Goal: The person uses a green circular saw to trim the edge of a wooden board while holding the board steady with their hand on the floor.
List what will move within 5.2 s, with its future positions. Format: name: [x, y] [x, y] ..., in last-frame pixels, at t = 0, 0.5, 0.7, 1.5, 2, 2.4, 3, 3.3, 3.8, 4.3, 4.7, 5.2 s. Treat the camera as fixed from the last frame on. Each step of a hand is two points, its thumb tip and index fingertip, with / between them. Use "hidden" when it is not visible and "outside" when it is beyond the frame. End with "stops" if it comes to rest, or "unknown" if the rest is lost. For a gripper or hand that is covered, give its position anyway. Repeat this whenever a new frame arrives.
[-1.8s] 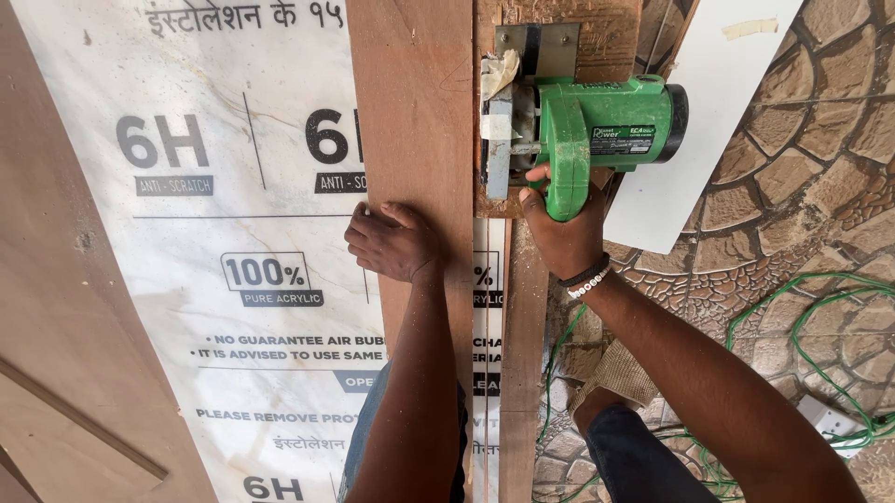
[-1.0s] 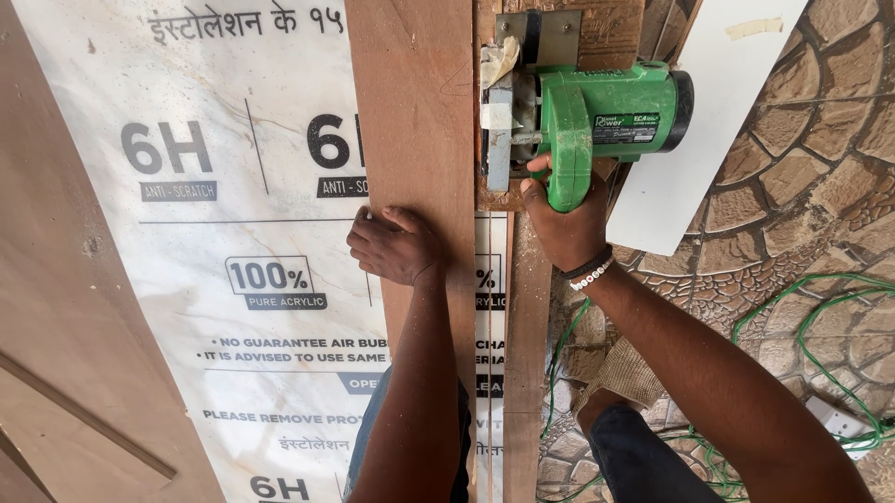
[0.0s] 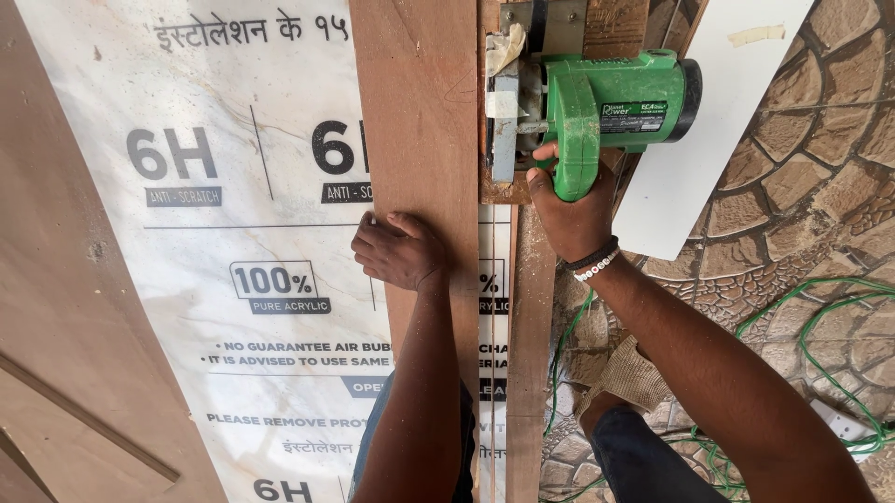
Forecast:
green circular saw: [579, 102] [580, 94] [581, 91] [581, 75] [583, 64] [585, 53] [586, 42] [587, 32] [577, 37] [578, 63] [575, 83] [577, 40]
left hand: [390, 213]/[369, 218] [390, 213]/[369, 218] [390, 212]/[369, 217] [390, 213]/[369, 217] [390, 213]/[369, 218] [391, 214]/[370, 218] [392, 213]/[370, 219] [393, 212]/[371, 218] [385, 104]/[360, 117] outside outside outside
right hand: [533, 171]/[539, 156] [533, 163]/[538, 145] [534, 160]/[539, 140] [535, 145]/[539, 125] [536, 134]/[539, 113] [535, 125]/[539, 106] [536, 116]/[540, 96] [539, 110]/[542, 90] [533, 118]/[537, 98] [540, 158]/[540, 138] [542, 166]/[543, 150] [541, 132]/[542, 111]

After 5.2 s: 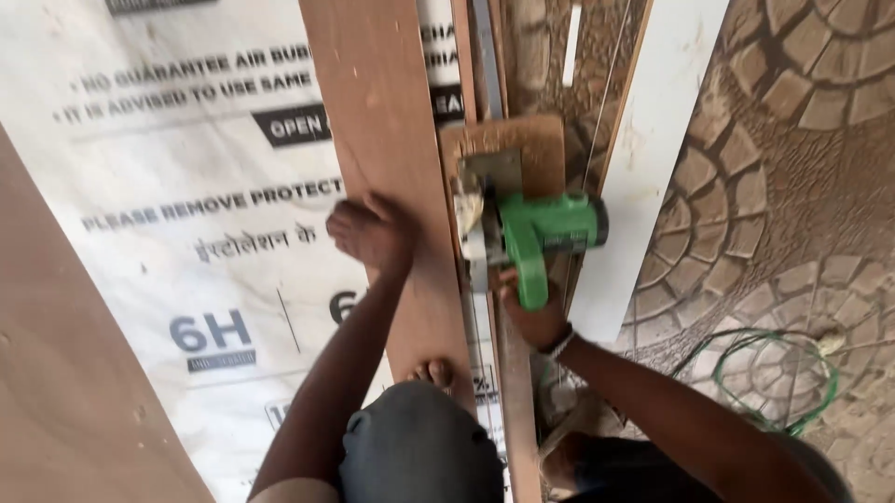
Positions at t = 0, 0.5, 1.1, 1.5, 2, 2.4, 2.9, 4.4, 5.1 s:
green circular saw: [522, 225] [531, 234] [540, 239] [542, 246] [527, 231] [527, 225] [530, 224] [528, 204] [526, 198]
left hand: [372, 192]/[354, 207] [411, 309]/[366, 283] [429, 372]/[392, 342] [415, 338]/[378, 305] [416, 279]/[370, 187] [405, 249]/[383, 238] outside/[529, 484] [571, 294]/[562, 268] [568, 286]/[558, 261]
right hand: [506, 290]/[505, 277] [506, 281]/[506, 270] [506, 277]/[506, 267] [512, 287]/[513, 279] [504, 280]/[505, 268] [506, 274]/[505, 261] [507, 268]/[507, 257] [495, 250]/[511, 220] [495, 242]/[511, 211]

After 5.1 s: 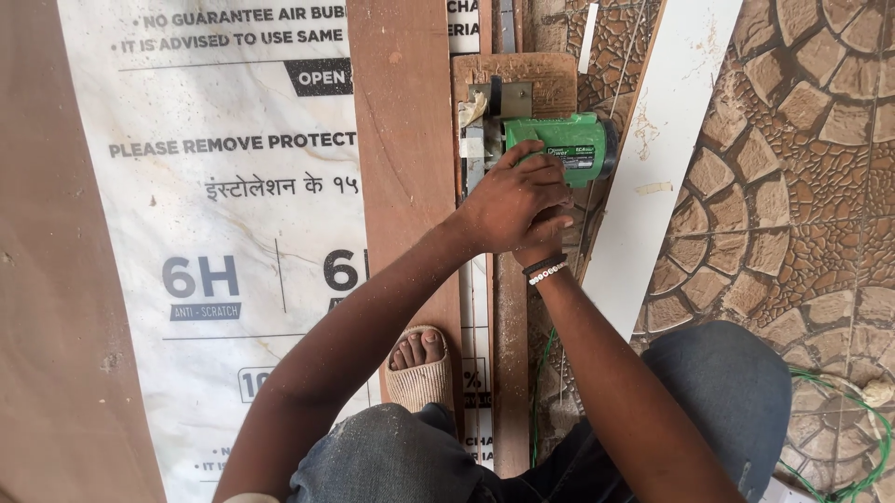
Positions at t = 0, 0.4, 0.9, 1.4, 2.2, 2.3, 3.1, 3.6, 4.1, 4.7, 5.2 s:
green circular saw: [531, 145] [532, 139] [533, 133] [532, 127] [530, 120] [530, 119] [529, 112] [529, 109] [526, 106] [528, 89] [527, 76]
left hand: [568, 224]/[560, 202] [567, 215]/[559, 196] [564, 205]/[558, 195] [562, 199]/[558, 188] [559, 213]/[559, 175] [559, 210]/[558, 173] [380, 136]/[359, 114] [398, 30]/[356, 5] [397, 18]/[359, 4] stops
right hand: [498, 208]/[516, 175] [496, 208]/[513, 180] [496, 197]/[517, 167] [495, 191]/[516, 162] [494, 178]/[513, 146] [496, 178]/[516, 147] [502, 163]/[503, 147] [502, 168]/[503, 152] [500, 168]/[500, 152] [501, 153]/[501, 132] [500, 140]/[501, 118]

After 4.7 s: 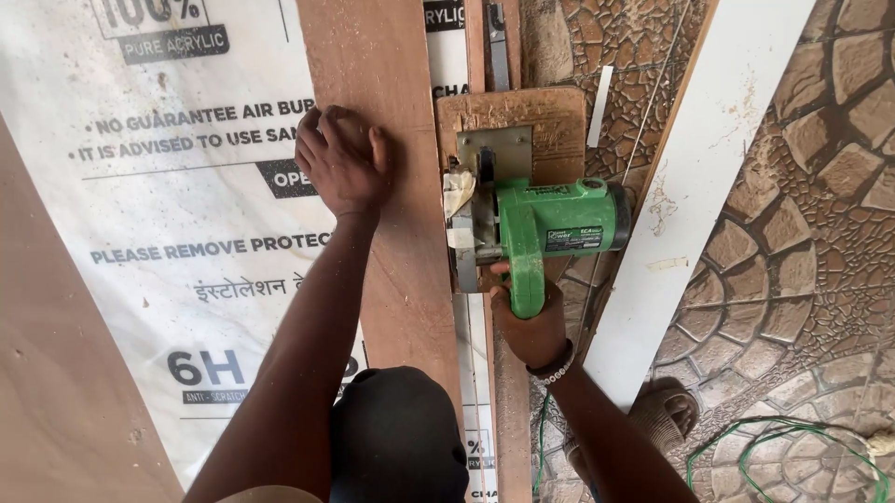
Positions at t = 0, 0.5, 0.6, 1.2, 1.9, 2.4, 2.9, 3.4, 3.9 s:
green circular saw: [526, 219] [524, 209] [524, 207] [524, 196] [523, 186] [523, 179] [526, 173] [530, 162] [532, 155]
right hand: [496, 292]/[496, 270] [495, 280]/[496, 259] [495, 278]/[496, 258] [494, 266]/[496, 245] [491, 256]/[493, 235] [492, 251]/[494, 228] [494, 244]/[496, 221] [495, 239]/[502, 215] [500, 226]/[504, 203]

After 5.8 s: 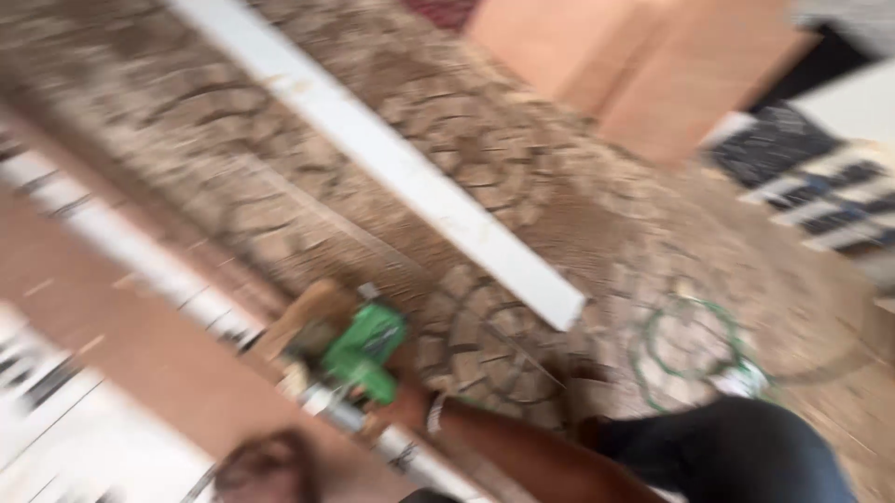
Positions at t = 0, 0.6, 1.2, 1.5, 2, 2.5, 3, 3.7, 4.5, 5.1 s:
green circular saw: [350, 356] [341, 359] [338, 359] [332, 355] [330, 353] [327, 350] [323, 347] [312, 338] [304, 336] [301, 333]
left hand: [261, 439]/[221, 461] [263, 445]/[220, 465] [190, 420]/[177, 451] [178, 413]/[172, 443] [175, 413]/[174, 437] [175, 411]/[171, 436] [164, 406]/[162, 430] [176, 413]/[177, 436] stops
right hand: [371, 407]/[363, 390] [366, 404]/[353, 392] [362, 409]/[350, 394] [356, 403]/[345, 393] [361, 414]/[347, 394] [357, 411]/[344, 392] [350, 406]/[339, 388] [342, 398]/[330, 383] [330, 393]/[320, 378] [327, 389]/[316, 374]

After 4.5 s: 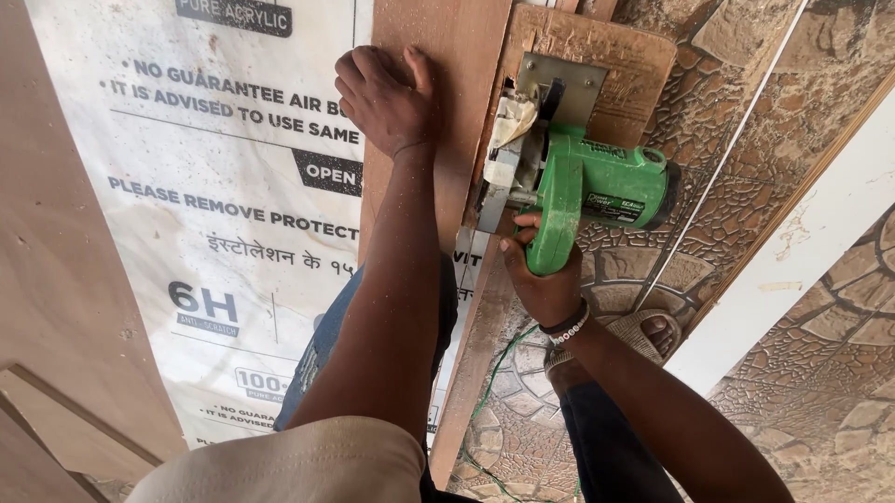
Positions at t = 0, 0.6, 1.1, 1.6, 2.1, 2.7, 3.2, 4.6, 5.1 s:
green circular saw: [568, 169] [571, 163] [573, 159] [578, 149] [579, 142] [581, 136] [583, 128] [593, 108] [596, 101]
right hand: [506, 243]/[520, 220] [509, 235]/[523, 214] [511, 230]/[525, 208] [512, 222]/[527, 200] [514, 216]/[529, 194] [516, 210]/[530, 187] [516, 204]/[532, 181] [524, 185]/[539, 161] [526, 178]/[543, 152]

